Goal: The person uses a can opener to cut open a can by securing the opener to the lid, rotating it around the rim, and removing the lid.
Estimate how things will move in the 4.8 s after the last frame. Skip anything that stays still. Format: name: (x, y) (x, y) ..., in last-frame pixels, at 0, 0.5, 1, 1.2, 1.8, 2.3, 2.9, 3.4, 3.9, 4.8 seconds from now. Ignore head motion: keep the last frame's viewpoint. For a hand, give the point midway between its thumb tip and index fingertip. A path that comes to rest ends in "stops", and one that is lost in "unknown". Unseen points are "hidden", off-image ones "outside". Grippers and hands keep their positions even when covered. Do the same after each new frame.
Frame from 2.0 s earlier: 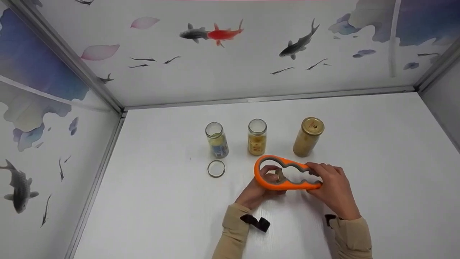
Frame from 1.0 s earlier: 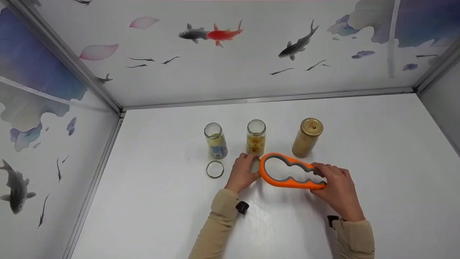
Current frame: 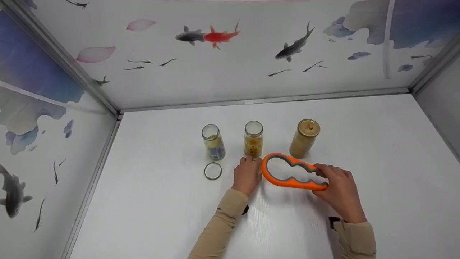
orange jar opener: (294, 173) (304, 170) (321, 171) (328, 171) (337, 171) (334, 169) (334, 163) (329, 156) (314, 155) (283, 161)
glass jar with tan contents: (303, 141) (303, 141) (303, 141) (303, 141) (304, 140) (305, 140) (303, 143) (300, 151) (294, 160) (285, 168)
gold metal jar lid: (308, 128) (308, 128) (308, 128) (308, 128) (309, 128) (309, 128) (307, 133) (304, 141) (299, 153) (288, 161)
left hand: (265, 169) (271, 167) (289, 162) (291, 157) (304, 139) (311, 138) (310, 142) (308, 150) (302, 161) (294, 167)
right hand: (317, 178) (327, 178) (345, 182) (352, 184) (359, 185) (355, 183) (358, 175) (353, 167) (341, 162) (309, 162)

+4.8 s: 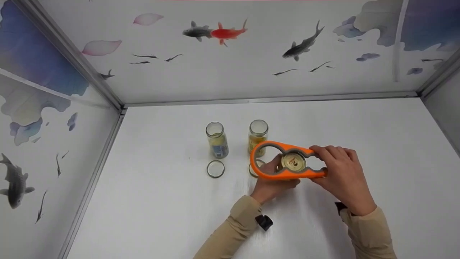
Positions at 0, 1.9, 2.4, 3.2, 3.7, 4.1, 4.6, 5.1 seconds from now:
orange jar opener: (287, 161) (295, 177) (309, 159) (332, 150) (331, 152) (327, 148) stops
glass jar with tan contents: (289, 168) (291, 179) (289, 174) (288, 159) (289, 148) (290, 145) (294, 141) (299, 140)
gold metal jar lid: (293, 162) (301, 172) (315, 160) (337, 153) (335, 156) (331, 152) stops
left hand: (299, 168) (305, 178) (299, 176) (298, 159) (298, 149) (299, 146) (303, 143) (307, 142)
right hand: (314, 164) (321, 163) (336, 164) (354, 168) (352, 171) (348, 168) stops

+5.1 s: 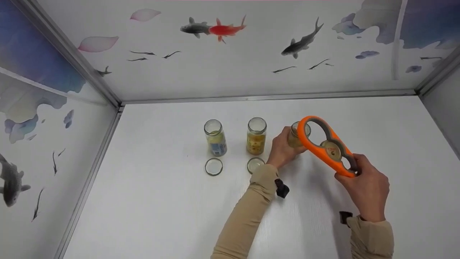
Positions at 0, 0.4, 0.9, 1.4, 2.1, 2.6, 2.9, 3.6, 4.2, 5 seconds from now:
orange jar opener: (326, 146) (328, 148) (326, 151) (311, 161) (280, 169) (271, 169) (270, 168) (281, 167) (301, 168) (310, 170)
gold metal jar lid: (331, 150) (332, 152) (329, 156) (315, 165) (285, 171) (275, 170) (274, 170) (272, 170) (280, 168) (294, 169)
left hand: (305, 140) (305, 139) (294, 138) (283, 143) (281, 157) (279, 160) (278, 161) (278, 163) (285, 163) (301, 170)
right hand: (347, 167) (348, 169) (346, 171) (332, 175) (302, 177) (294, 174) (294, 174) (305, 174) (326, 178) (334, 181)

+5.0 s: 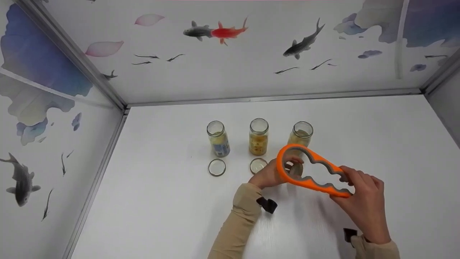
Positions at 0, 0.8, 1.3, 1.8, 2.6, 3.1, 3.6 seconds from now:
orange jar opener: (313, 170) (309, 174) (304, 177) (304, 179) (293, 186) (275, 198) (265, 202)
left hand: (303, 170) (310, 173) (314, 171) (315, 180) (276, 172) (252, 166) (243, 168)
right hand: (337, 181) (333, 185) (329, 187) (328, 190) (319, 194) (300, 202) (290, 202)

